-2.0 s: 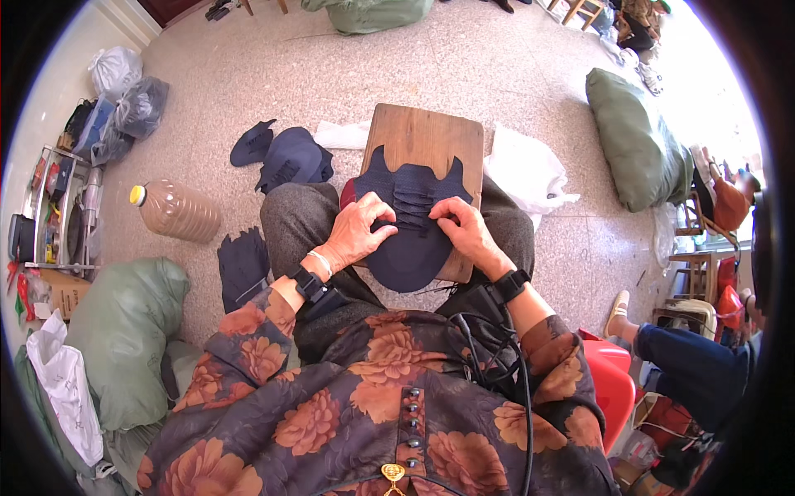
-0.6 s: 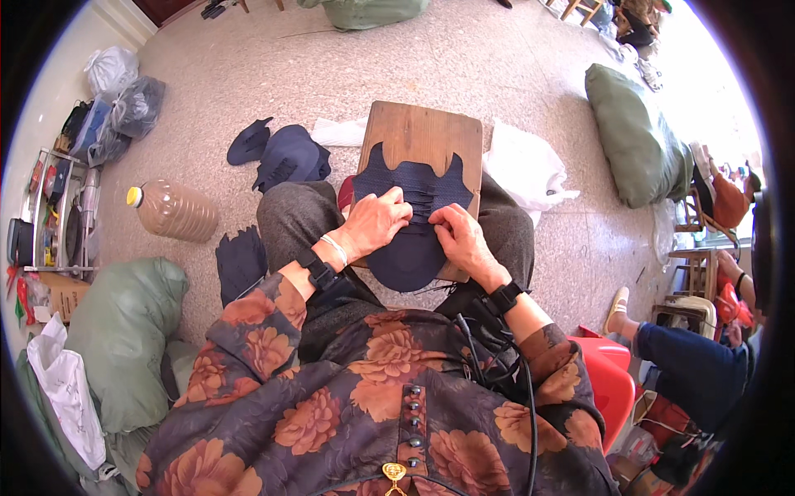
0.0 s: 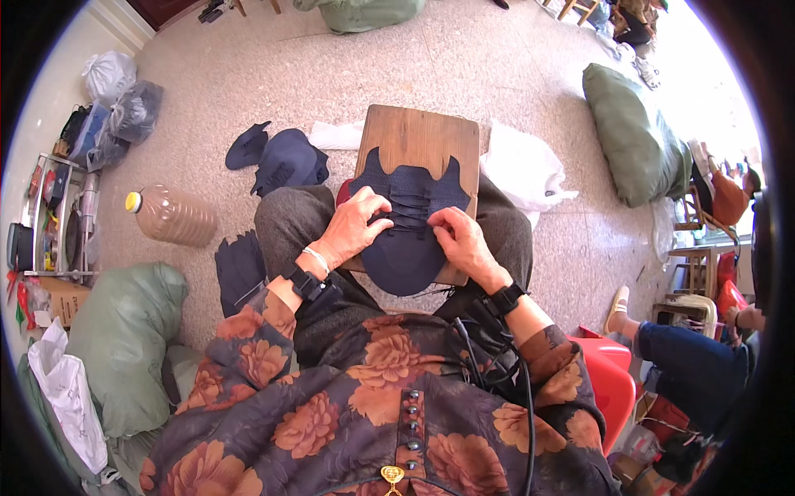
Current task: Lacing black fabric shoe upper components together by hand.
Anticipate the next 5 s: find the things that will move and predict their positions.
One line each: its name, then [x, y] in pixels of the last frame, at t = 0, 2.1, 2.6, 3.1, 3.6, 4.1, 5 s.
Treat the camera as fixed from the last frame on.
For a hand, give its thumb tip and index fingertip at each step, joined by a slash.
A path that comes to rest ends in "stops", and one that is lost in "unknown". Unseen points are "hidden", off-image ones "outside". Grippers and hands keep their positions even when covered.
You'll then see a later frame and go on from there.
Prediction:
left hand: [389, 223]/[386, 214] [386, 190]/[384, 186] [392, 206]/[388, 199] [400, 195]/[395, 194] [396, 188]/[393, 187] [400, 201]/[397, 196] [417, 201]/[421, 196]
right hand: [439, 229]/[435, 224] [439, 207]/[434, 202] [450, 203]/[445, 195] [425, 190]/[428, 189] [430, 185]/[431, 183] [469, 215]/[465, 209] [448, 197]/[452, 196]

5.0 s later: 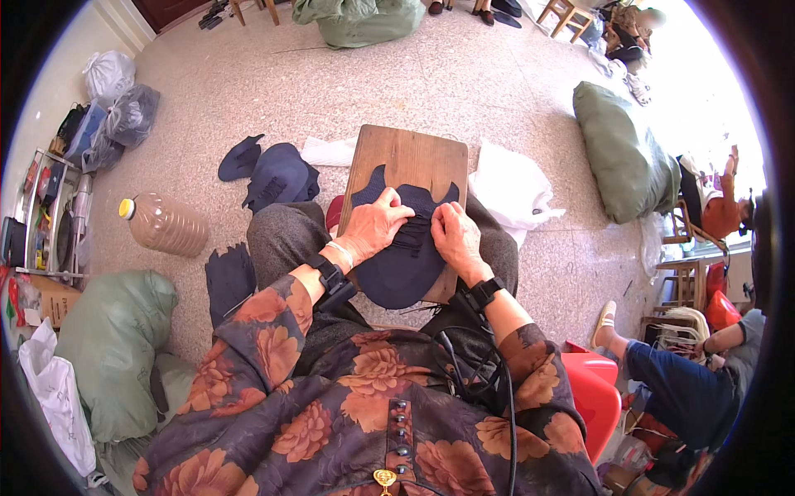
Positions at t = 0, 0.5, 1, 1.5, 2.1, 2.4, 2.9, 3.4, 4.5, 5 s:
laced dark fabric shoe upper: [405, 241] [405, 236] [405, 233] [408, 235] [428, 229] [409, 226] [243, 156] [257, 172] [282, 180] [282, 180]
wooden stool with blue sticker: [409, 176] [409, 176] [409, 176] [409, 176] [409, 176] [409, 176] [396, 218] [405, 215] [407, 212] [402, 207]
left hand: [406, 221]/[410, 216] [394, 199]/[395, 192] [383, 244]/[377, 240] [358, 245]/[357, 250] [387, 259]/[376, 238] [372, 219]/[345, 176] [217, 169]/[214, 185] [235, 177]/[235, 191] [235, 192]/[247, 186] [349, 240]/[328, 238]
right hand: [436, 217]/[440, 217] [444, 214]/[445, 213] [435, 248]/[431, 229] [467, 253]/[462, 240] [459, 231]/[472, 224] [419, 211]/[415, 195] [408, 145]/[407, 138] [437, 192]/[430, 168] [466, 191]/[486, 173] [455, 184]/[441, 195]

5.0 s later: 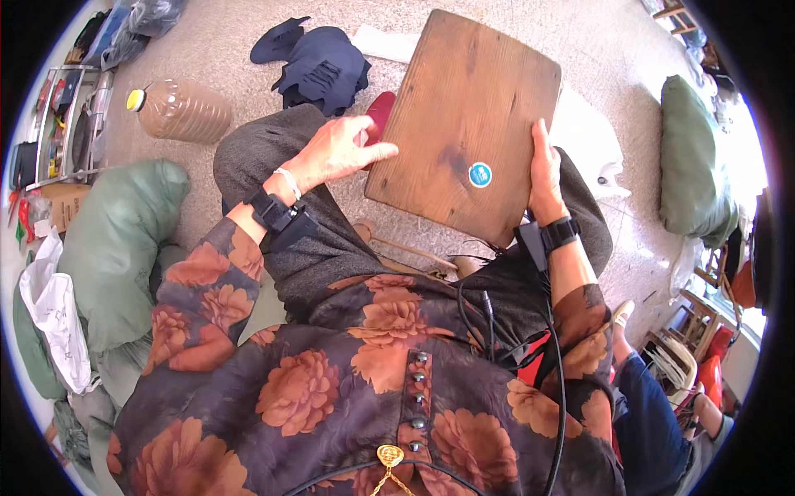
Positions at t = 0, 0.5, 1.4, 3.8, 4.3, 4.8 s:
wooden stool with blue sticker: [467, 126] [497, 82] [482, 84] stops
left hand: [394, 152]/[368, 142] [350, 114]/[338, 111] [261, 121]/[255, 124] [290, 112]/[284, 114] [276, 124]/[277, 122] [259, 126]/[256, 129]
right hand: [538, 122]/[515, 127] [580, 90]/[582, 92] [424, 228]/[425, 235] [493, 185]/[487, 184] [425, 186]/[422, 187] [438, 181]/[438, 181]

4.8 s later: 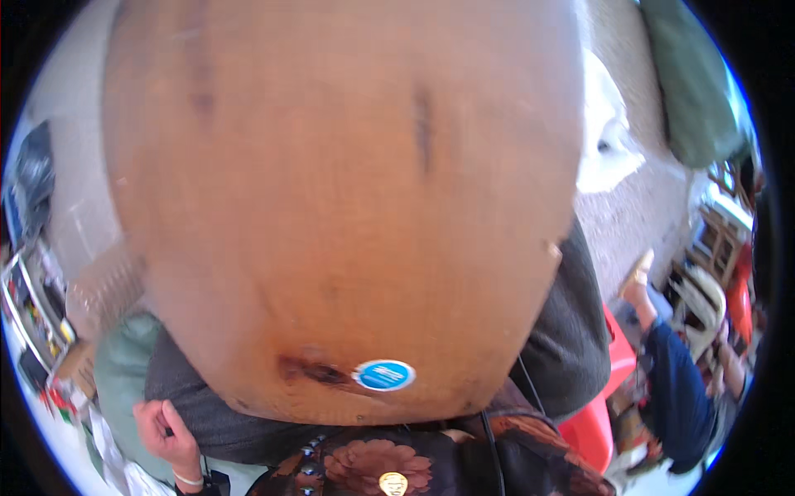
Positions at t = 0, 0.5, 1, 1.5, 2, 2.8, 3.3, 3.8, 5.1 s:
wooden stool with blue sticker: [342, 205] [342, 205] [342, 205] [342, 205] [342, 205] [342, 205] [342, 205] [342, 205] [377, 180]
left hand: [163, 404]/[164, 411] [155, 395]/[154, 398] [155, 386]/[154, 388] [153, 389]/[155, 394] [161, 382]/[161, 389] [248, 423]/[259, 422] [304, 385]/[333, 387] [214, 423]/[218, 427] [230, 327]/[229, 327]
right hand: [382, 233]/[383, 230] [388, 284]/[390, 280] [414, 295]/[416, 297] [396, 285]/[400, 289] [382, 254]/[391, 255] [327, 427]/[326, 417] [318, 435]/[319, 433] [426, 489]/[416, 489] [477, 178]/[503, 192]

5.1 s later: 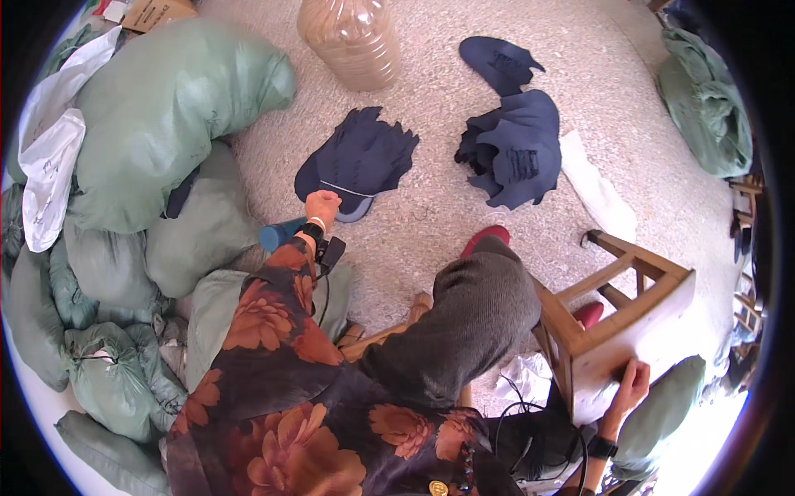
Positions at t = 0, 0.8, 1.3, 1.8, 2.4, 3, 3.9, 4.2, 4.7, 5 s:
wooden stool with blue sticker: [621, 335] [612, 330] [612, 328] [614, 325] [610, 323] [625, 337] [629, 346] [629, 346] [629, 346] [622, 335]
left hand: [338, 200]/[334, 197] [345, 184]/[345, 183] [343, 184]/[341, 185] [340, 186]/[335, 190] [338, 195]/[327, 191] [400, 168]/[403, 161] [552, 408]/[560, 398] [562, 427]/[569, 419] [604, 249]/[607, 241] [426, 158]/[423, 151]
right hand: [633, 362]/[629, 370] [640, 372]/[632, 382] [642, 372]/[633, 381] [641, 372]/[630, 383] [638, 372]/[629, 379] [626, 359]/[627, 353] [596, 492]/[602, 486] outside [601, 427]/[604, 418] [627, 360]/[632, 347]

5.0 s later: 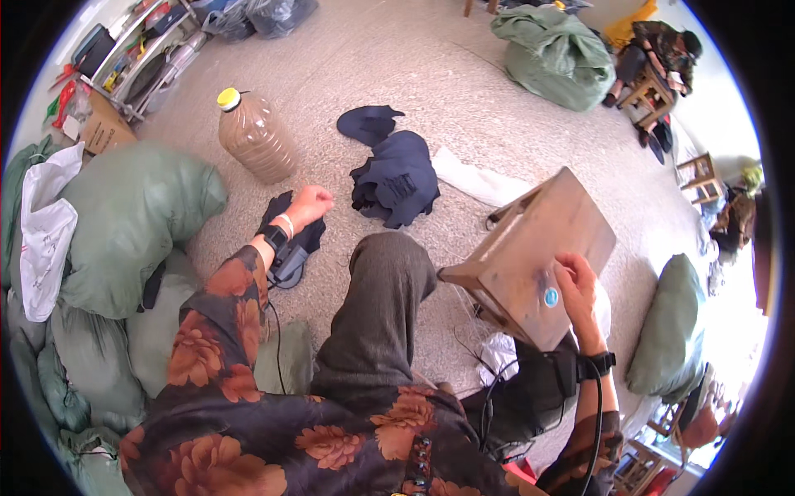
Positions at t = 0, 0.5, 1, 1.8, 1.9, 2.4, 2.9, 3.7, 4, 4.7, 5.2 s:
laced dark fabric shoe upper: [400, 179] [417, 179] hidden hidden hidden hidden hidden hidden hidden hidden hidden
wooden stool with blue sticker: [544, 258] [557, 259] [553, 251] [629, 295] stops
stack of laced dark shoe uppers: hidden hidden [415, 178] [566, 297] [574, 298] [564, 283] [567, 276] [571, 275] [567, 272] [566, 272] [598, 349]
left hand: [332, 204]/[331, 201] [405, 183]/[395, 155] [403, 195]/[396, 179] [535, 251]/[557, 242] [596, 237]/[622, 226] [505, 293]/[498, 265] [530, 276]/[523, 241] [528, 280]/[522, 263] [526, 275]/[521, 253] [527, 270]/[523, 236] [565, 456]/[606, 428]
right hand: [557, 269]/[556, 259] [569, 281]/[582, 253] [566, 279]/[581, 252] [571, 304]/[597, 267] [595, 305]/[604, 283] [568, 329]/[568, 320] [559, 311]/[559, 304] [602, 332]/[606, 317] [671, 377]/[676, 360] unknown

